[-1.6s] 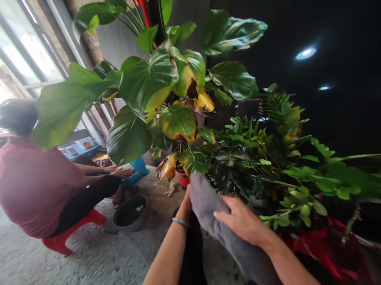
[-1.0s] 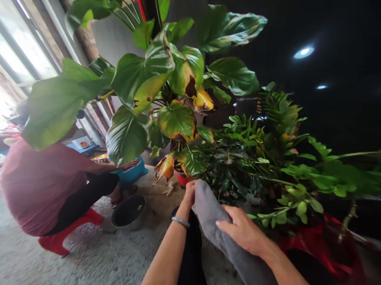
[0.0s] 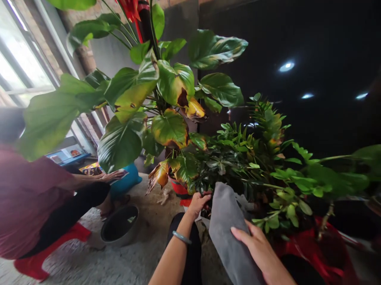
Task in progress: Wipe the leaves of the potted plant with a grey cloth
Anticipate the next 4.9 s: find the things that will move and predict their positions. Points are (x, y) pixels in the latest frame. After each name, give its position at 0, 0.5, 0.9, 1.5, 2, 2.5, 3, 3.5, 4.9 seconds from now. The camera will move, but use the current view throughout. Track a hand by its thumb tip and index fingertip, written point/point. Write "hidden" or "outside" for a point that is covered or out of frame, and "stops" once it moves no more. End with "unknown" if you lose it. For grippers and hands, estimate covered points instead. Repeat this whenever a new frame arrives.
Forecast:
grey cloth: (231, 234) (238, 231) (256, 183) (240, 188) (260, 174) (222, 235) (207, 226) (187, 188) (196, 215)
left hand: (214, 195)/(213, 195) (212, 198)/(208, 196) (213, 197)/(208, 196) (212, 197)/(207, 197) (212, 198)/(206, 198) (194, 200)/(191, 197) (207, 225)/(201, 221) (189, 179)/(185, 173) (197, 194)/(198, 194)
right hand: (234, 224)/(229, 221) (237, 207)/(236, 209) (253, 181)/(253, 182) (240, 180)/(240, 180) (254, 178)/(255, 178) (219, 235)/(215, 226) (209, 227)/(202, 221) (224, 191)/(224, 199) (232, 198)/(229, 200)

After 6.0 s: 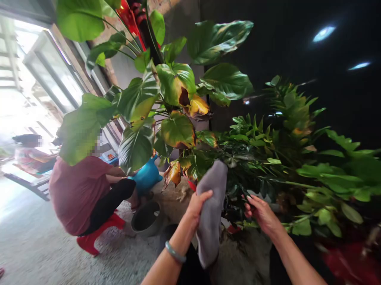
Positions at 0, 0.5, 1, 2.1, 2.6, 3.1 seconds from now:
grey cloth: (211, 209) (207, 195) (197, 183) (209, 179) (214, 180) (232, 221)
left hand: (212, 195)/(210, 194) (209, 187)/(206, 184) (199, 181)/(195, 178) (209, 174)/(205, 168) (214, 178)/(213, 170) (237, 215)/(238, 205)
right hand: (244, 197)/(245, 200) (244, 198)/(244, 201) (244, 199)/(244, 200) (244, 198)/(244, 200) (247, 199)/(246, 200) (250, 218)/(251, 222)

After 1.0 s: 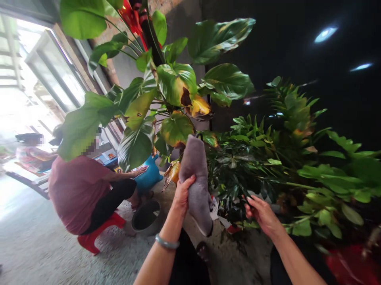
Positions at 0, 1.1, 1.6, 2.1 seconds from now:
grey cloth: (197, 182) (209, 179) (214, 180) (232, 221)
left hand: (199, 180)/(196, 178) (209, 174)/(206, 168) (214, 178)/(214, 170) (237, 214)/(238, 205)
right hand: (244, 199)/(244, 199) (245, 198)/(244, 200) (248, 199)/(247, 200) (250, 218)/(251, 222)

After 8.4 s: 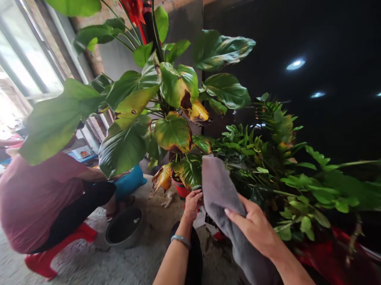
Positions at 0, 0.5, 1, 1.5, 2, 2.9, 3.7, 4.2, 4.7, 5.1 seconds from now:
grey cloth: (232, 220) (245, 214) (256, 195) (262, 239) (255, 247) (218, 240) (209, 219) (212, 236) (218, 247) (231, 250)
right hand: (226, 213)/(216, 202) (238, 203)/(232, 195) (251, 192)/(251, 192) (261, 214)/(258, 214) (255, 223)/(253, 223) (214, 226)/(212, 221) (206, 220)/(199, 213) (207, 218)/(199, 211) (215, 232)/(207, 226) (228, 233)/(224, 231)

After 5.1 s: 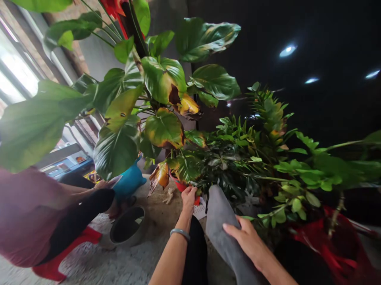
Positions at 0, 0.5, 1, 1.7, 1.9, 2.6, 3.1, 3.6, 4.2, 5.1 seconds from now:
grey cloth: (228, 236) (242, 227) (247, 202) (243, 239) (265, 219) (212, 224) (211, 224) (218, 229) (241, 228) (255, 241)
right hand: (224, 221)/(221, 219) (234, 199)/(232, 201) (247, 186)/(247, 187) (238, 215)/(234, 217) (261, 197)/(261, 194) (204, 204)/(203, 207) (203, 204)/(200, 204) (210, 213)/(208, 212) (236, 198)/(235, 200) (255, 225)/(254, 225)

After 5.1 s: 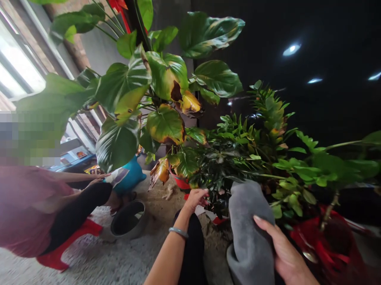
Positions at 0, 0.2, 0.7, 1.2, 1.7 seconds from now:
grey cloth: (251, 234) (251, 236) (256, 218) (256, 236) (250, 221)
left hand: (209, 187)/(207, 195) (216, 194)/(218, 204) (236, 233)/(242, 224) (250, 248)/(242, 229) (234, 213)/(232, 211)
right hand: (252, 218)/(251, 219) (254, 221)/(253, 218) (252, 222)/(247, 226) (260, 244)/(252, 236) (242, 237)/(244, 232)

